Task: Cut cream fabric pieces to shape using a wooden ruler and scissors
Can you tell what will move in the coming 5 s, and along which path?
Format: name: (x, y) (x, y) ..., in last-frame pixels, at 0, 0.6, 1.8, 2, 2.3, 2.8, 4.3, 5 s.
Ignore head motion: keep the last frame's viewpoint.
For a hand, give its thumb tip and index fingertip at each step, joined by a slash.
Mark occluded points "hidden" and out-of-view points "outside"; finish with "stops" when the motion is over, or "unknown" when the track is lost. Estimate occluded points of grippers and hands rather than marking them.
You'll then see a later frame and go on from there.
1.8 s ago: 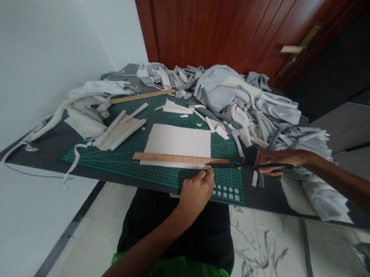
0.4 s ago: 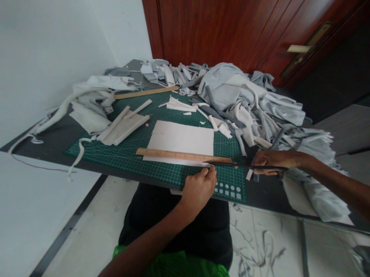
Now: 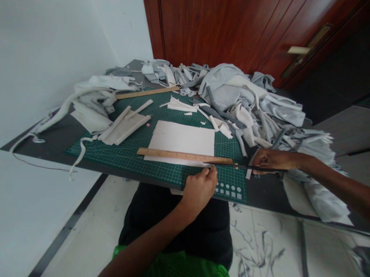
black tailor's scissors: (243, 166) hidden (239, 164) (238, 163) (238, 162) (237, 162) stops
left hand: (214, 175)/(214, 169) (214, 175)/(214, 168) (215, 186)/(214, 170) (215, 187)/(214, 170) (215, 187)/(214, 170) (215, 187)/(214, 170) (211, 179)/(215, 169) (207, 170)/(210, 170)

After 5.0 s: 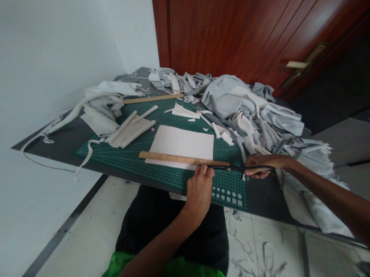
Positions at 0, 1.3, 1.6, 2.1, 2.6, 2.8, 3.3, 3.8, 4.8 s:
black tailor's scissors: (236, 168) (230, 171) (230, 171) (229, 171) (229, 171) (229, 170) (228, 170) (229, 171) (224, 168)
right hand: (246, 175)/(259, 178) (239, 178)/(255, 178) (238, 180)/(255, 178) (237, 179)/(254, 177) (237, 180)/(254, 176) (237, 180)/(254, 176) (237, 181)/(255, 175) (236, 180)/(253, 175) (233, 176)/(249, 175)

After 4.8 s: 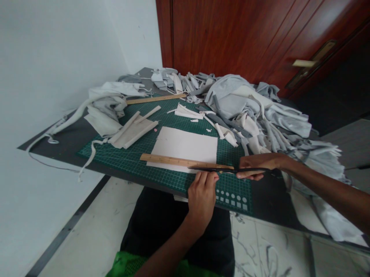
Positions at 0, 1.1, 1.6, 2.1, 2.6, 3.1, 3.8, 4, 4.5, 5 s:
black tailor's scissors: (228, 170) (224, 170) (224, 170) (224, 171) (222, 169) (218, 169) (214, 170) (214, 170) (214, 167) (213, 166)
right hand: (238, 179)/(255, 178) (233, 178)/(250, 179) (232, 179)/(249, 179) (232, 179)/(250, 179) (231, 179)/(248, 179) (227, 179)/(244, 181) (222, 179)/(240, 180) (222, 180)/(240, 181) (222, 176)/(239, 174) (222, 174)/(239, 172)

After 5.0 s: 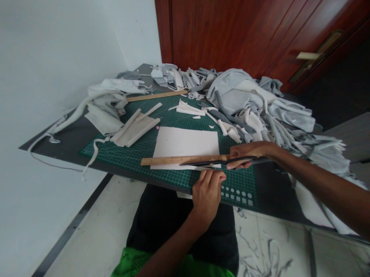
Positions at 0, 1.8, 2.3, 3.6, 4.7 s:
black tailor's scissors: (217, 162) hidden (209, 164) (207, 164) (199, 165)
long thin cream fabric strip: (197, 168) (190, 168) (190, 168) (188, 170) (185, 169)

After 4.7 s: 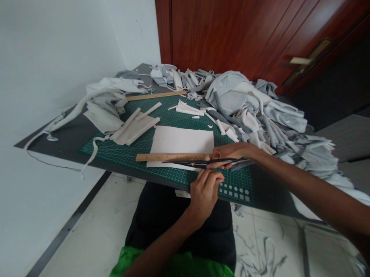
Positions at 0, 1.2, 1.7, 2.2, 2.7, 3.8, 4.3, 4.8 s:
black tailor's scissors: (199, 162) hidden (190, 162) (189, 162) (189, 162) (183, 160) (181, 160) (180, 160)

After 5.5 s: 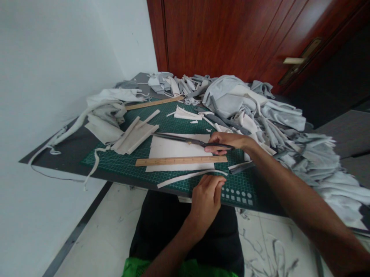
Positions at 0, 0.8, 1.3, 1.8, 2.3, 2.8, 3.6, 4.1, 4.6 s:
black tailor's scissors: (195, 142) (226, 119) (226, 121) (235, 116) (228, 118) (229, 117) (226, 119) (226, 120) (224, 122)
wooden ruler: (182, 161) (188, 160) (194, 153) (186, 137) (187, 114) (187, 147) (180, 142) (182, 147) (180, 145)
cream fabric rectangle: (180, 151) (180, 151) (180, 151) (180, 151) (180, 151) (186, 148) (165, 137) stops
left hand: (221, 183)/(227, 185) (166, 158)/(168, 153) (179, 151)/(177, 146) (169, 132)/(171, 130) (175, 123)/(173, 125) (193, 147)/(183, 155) (184, 136)/(176, 145) (188, 143)/(173, 149) (183, 140)/(172, 146)
right hand: (202, 153)/(218, 154) (233, 128)/(240, 134) (235, 131)/(244, 133) (238, 126)/(245, 131) (232, 128)/(238, 133) (233, 128)/(238, 133) (232, 129)/(237, 134) (232, 130)/(238, 134) (230, 133)/(230, 131)

